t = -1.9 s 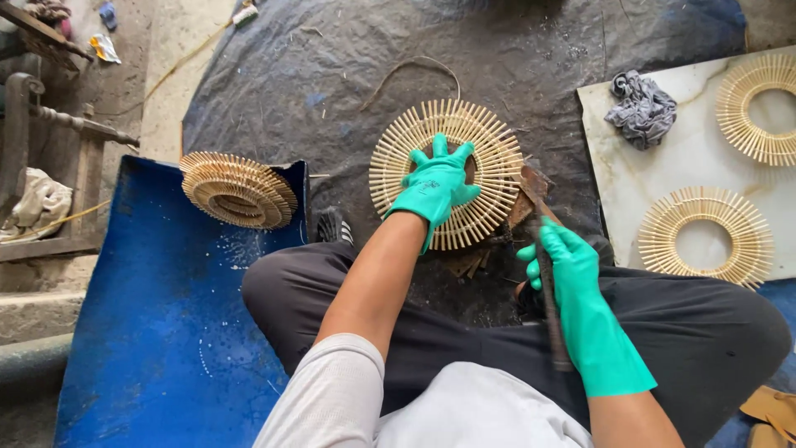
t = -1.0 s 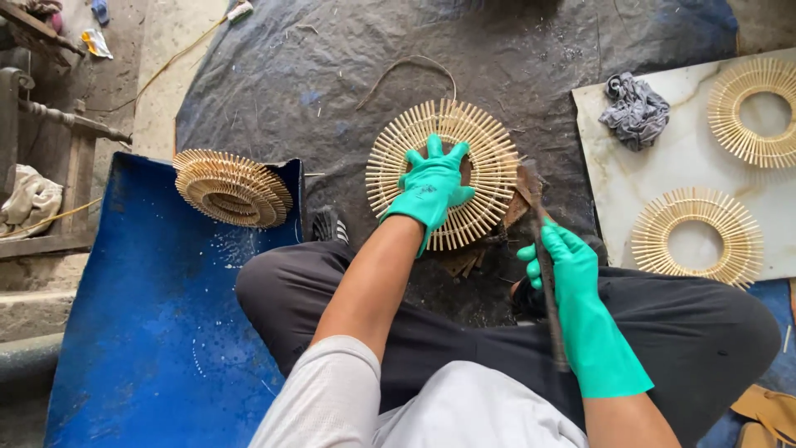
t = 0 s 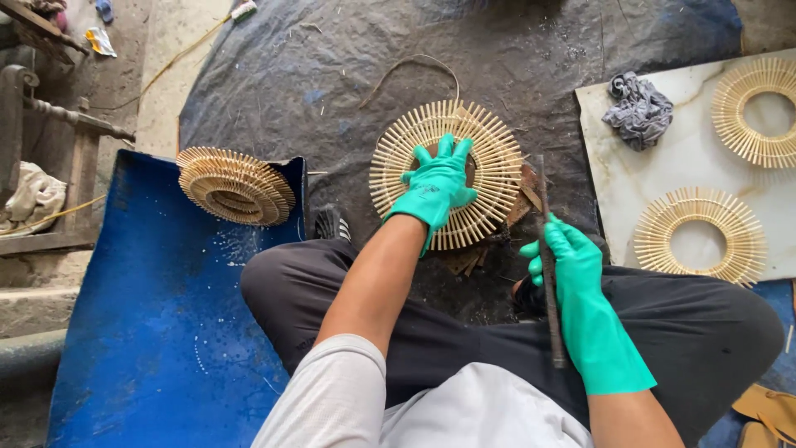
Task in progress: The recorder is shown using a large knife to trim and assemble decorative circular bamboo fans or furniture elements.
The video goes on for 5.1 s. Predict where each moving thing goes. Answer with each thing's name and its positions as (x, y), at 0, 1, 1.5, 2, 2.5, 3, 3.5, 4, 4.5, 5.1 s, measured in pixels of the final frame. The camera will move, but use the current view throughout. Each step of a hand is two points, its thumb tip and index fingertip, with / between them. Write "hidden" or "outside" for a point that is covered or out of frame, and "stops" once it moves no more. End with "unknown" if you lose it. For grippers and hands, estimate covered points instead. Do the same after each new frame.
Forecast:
left hand: (471, 198)/(468, 143) (474, 202)/(467, 145) (474, 199)/(468, 147) (472, 202)/(472, 149) (465, 206)/(467, 144) (473, 204)/(470, 146) (465, 209)/(469, 145) (465, 209)/(460, 142) (468, 205)/(456, 141) (449, 187)/(410, 145)

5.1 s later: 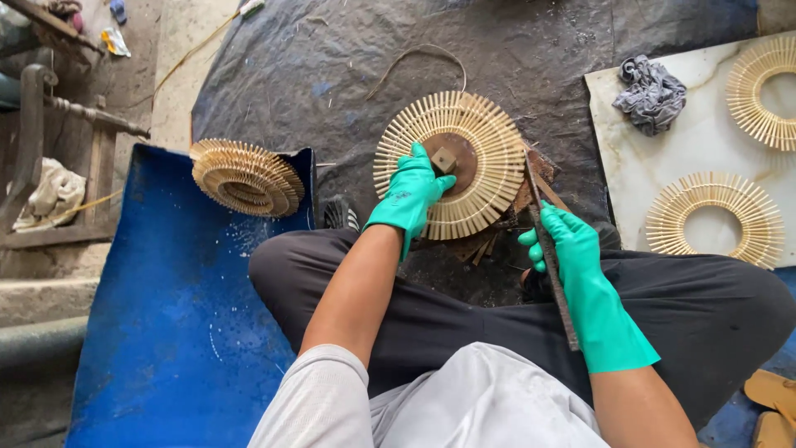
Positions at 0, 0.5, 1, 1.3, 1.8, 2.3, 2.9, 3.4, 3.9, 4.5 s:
spoked bamboo ring: (449, 164) (452, 162) (447, 165) (449, 159) (449, 157) (452, 161) (446, 157) (421, 164) (481, 109) (772, 22)
long dark knife: (550, 251) (548, 247) (552, 252) (565, 226) (557, 245) (552, 250) (538, 243) (505, 110) hidden hidden
left hand: (452, 181)/(413, 140) (436, 183)/(426, 172) (405, 188)/(388, 183) (412, 185)/(405, 182) (403, 180)/(399, 174) (399, 184)/(397, 177) (406, 190)/(405, 182) (406, 190)/(406, 182) (414, 172)/(414, 165) (559, 102)/(560, 98)
right hand: (549, 211)/(537, 215) (548, 210)/(537, 212) (552, 202)/(535, 216) (567, 185)/(566, 176) (555, 207)/(548, 199) (552, 213)/(542, 208) (542, 200)/(534, 204) (481, 129)/(489, 113) (482, 143)/(486, 119) (690, 106)/(692, 111)

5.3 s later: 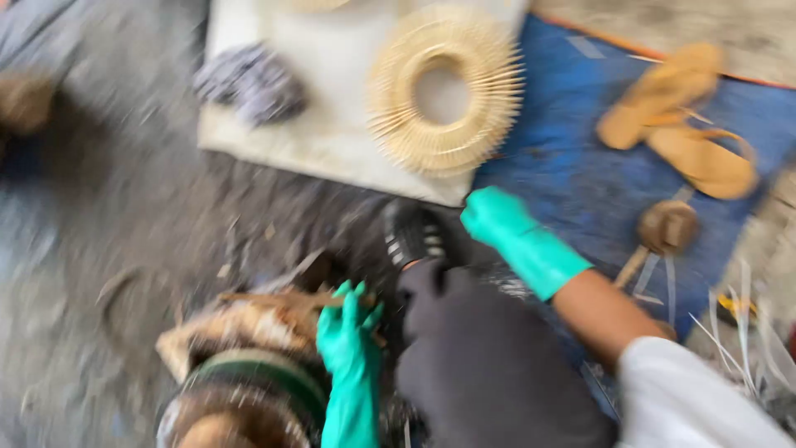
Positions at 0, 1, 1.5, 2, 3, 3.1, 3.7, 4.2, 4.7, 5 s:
long dark knife: hidden hidden (569, 287) (545, 295) (743, 156) (738, 133) (725, 96) (722, 133) (763, 48) (686, 143)
flat wooden stick: (305, 300) outside outside outside outside (474, 39) (542, 46) (543, 33) (546, 38) (536, 27)
left hand: (350, 297)/(349, 287) (263, 71)/(261, 65) (299, 48)/(293, 49) (299, 33)/(300, 39) (427, 107)/(409, 90) (474, 134)/(457, 116) (523, 160)/(507, 142) (523, 156)/(507, 136) (534, 158)/(518, 136) (529, 153)/(513, 133)
right hand: (467, 209)/(475, 209) (501, 220)/(503, 223) (558, 243)/(559, 254) (535, 299)/(541, 311) (717, 190)/(712, 185) (731, 159)/(714, 162) (705, 127)/(712, 126) (693, 169)/(693, 166) (750, 78)/(744, 77) (686, 188)/(681, 190)

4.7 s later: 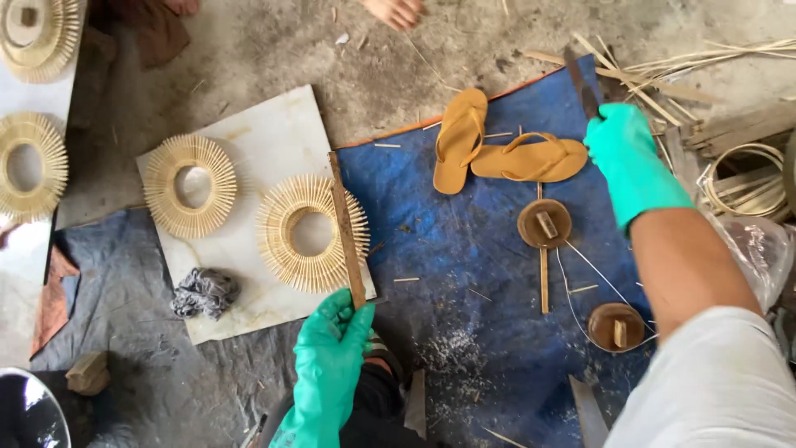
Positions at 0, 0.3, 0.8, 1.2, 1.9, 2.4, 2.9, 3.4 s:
long dark knife: (587, 100) (578, 193) (564, 334) (595, 316) (621, 311) (592, 305) (587, 308) (603, 313)
flat wooden stick: (347, 230) (342, 222) (312, 246) (286, 270) (278, 271) (307, 277) (247, 180) (263, 127)
round wooden jig with stick handle: (544, 224) (544, 224) (544, 224) (544, 224) (563, 225) (556, 234) (552, 238) (561, 234)
left hand: (368, 310)/(360, 295) (365, 307)/(358, 293) (351, 323)/(341, 307) (332, 346)/(324, 332) (324, 343)/(317, 331) (336, 347)/(325, 332) (263, 321)/(244, 302) (261, 370)/(246, 369)
right hand: (593, 124)/(593, 122) (588, 237)/(589, 238) (580, 354)/(582, 348) (610, 344)/(614, 333) (636, 337)/(637, 327) (615, 335)/(616, 334) (607, 325)/(606, 323) (618, 332)/(621, 332)

